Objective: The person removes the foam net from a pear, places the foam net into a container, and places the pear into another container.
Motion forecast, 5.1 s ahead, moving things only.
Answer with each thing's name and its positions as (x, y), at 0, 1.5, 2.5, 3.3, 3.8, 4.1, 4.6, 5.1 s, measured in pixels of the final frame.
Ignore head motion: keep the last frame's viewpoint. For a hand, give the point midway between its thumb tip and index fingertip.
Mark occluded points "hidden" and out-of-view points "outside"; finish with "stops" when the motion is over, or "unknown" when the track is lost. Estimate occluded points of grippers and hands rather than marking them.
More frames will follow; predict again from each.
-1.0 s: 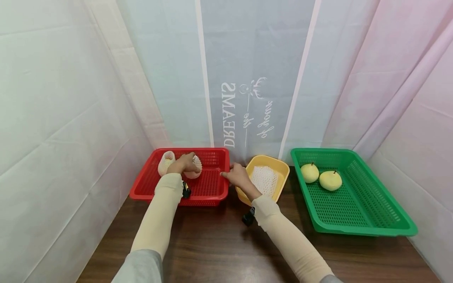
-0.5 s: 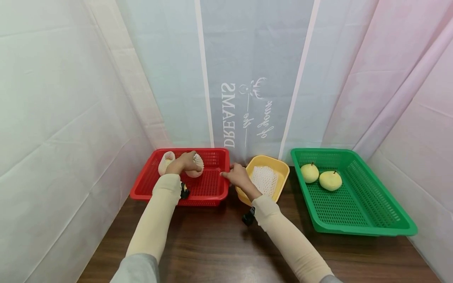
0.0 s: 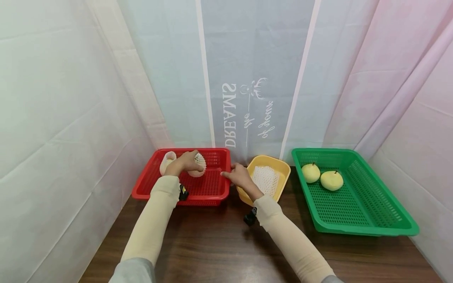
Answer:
yellow pear: (197, 166) (209, 165) (222, 170) (229, 173) (232, 176) (235, 177) (239, 181) (242, 185)
white foam net: (198, 164) (210, 165) (223, 169) (229, 173) (233, 175) (235, 176) (239, 180) (242, 184)
left hand: (204, 160) (217, 164) (230, 172) (234, 175) (237, 175) (237, 175) (241, 182) (243, 187)
right hand: (227, 173) (229, 174) (229, 173) (236, 177) (241, 179) (245, 181) (250, 183) (252, 188)

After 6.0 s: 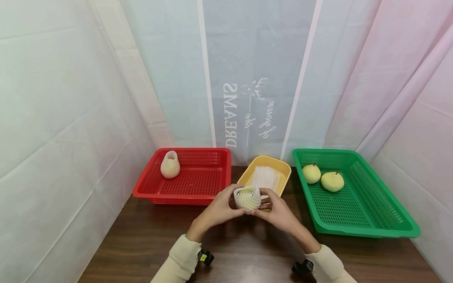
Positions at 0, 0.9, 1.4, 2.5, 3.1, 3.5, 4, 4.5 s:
yellow pear: (247, 199) (247, 214) (247, 218) stops
white foam net: (247, 199) (247, 214) (247, 219) (246, 221) (247, 222) (246, 223) (244, 224) (242, 223)
left hand: (250, 201) (251, 214) (250, 220) stops
right hand: (258, 202) (256, 217) (255, 221) (257, 216) (247, 210) (245, 213) (247, 217) (249, 221)

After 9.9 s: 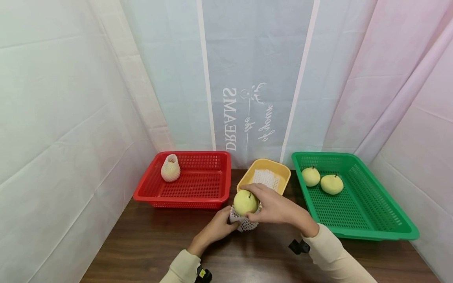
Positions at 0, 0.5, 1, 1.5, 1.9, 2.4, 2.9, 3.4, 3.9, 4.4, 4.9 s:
yellow pear: (245, 203) (247, 201) (252, 195) (258, 189) (263, 186) (268, 183) (275, 179) (281, 175) (286, 172) (293, 170) (300, 169)
white foam net: (243, 220) (244, 219) (244, 215) (245, 210) (245, 207) (244, 200) (247, 195) (251, 190) (255, 185) (261, 182) (264, 181)
left hand: (245, 220) (244, 220) (244, 220) (245, 217) (245, 214) (245, 208) (246, 204) (251, 199) (254, 192) (260, 186) (263, 187)
right hand: (247, 203) (248, 202) (254, 195) (260, 189) (263, 187) (269, 182) (276, 177) (283, 173) (288, 170) (295, 167) (302, 166)

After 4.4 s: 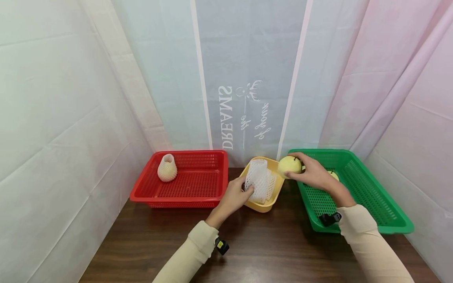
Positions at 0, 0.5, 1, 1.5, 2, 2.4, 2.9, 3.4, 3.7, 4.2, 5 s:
yellow pear: (290, 167) (297, 166) (304, 167) (310, 170) (314, 175) (315, 180) (313, 183) (312, 187) stops
white foam net: (258, 180) (262, 179) (262, 179) (264, 178) (267, 179) (269, 181) (266, 182) (265, 182) (264, 182) (263, 182) (261, 179)
left hand: (257, 184) (260, 185) (260, 186) (263, 186) (265, 187) (265, 188) (263, 185) stops
right hand: (291, 164) (299, 164) (306, 164) (314, 167) (318, 172) (319, 177) (317, 182) (315, 187) (316, 188) (317, 187) (318, 183)

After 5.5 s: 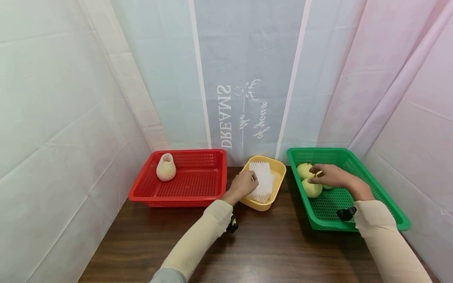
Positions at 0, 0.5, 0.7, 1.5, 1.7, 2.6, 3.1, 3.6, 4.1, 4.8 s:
left hand: (260, 183) (261, 180) (261, 179) (253, 178) (251, 178) (236, 178) (232, 176) (225, 173) (219, 169) (209, 164)
right hand: (314, 177) (310, 176) (307, 176) (294, 178) (291, 177) (269, 179) (255, 177) (244, 176) (237, 174) (233, 172)

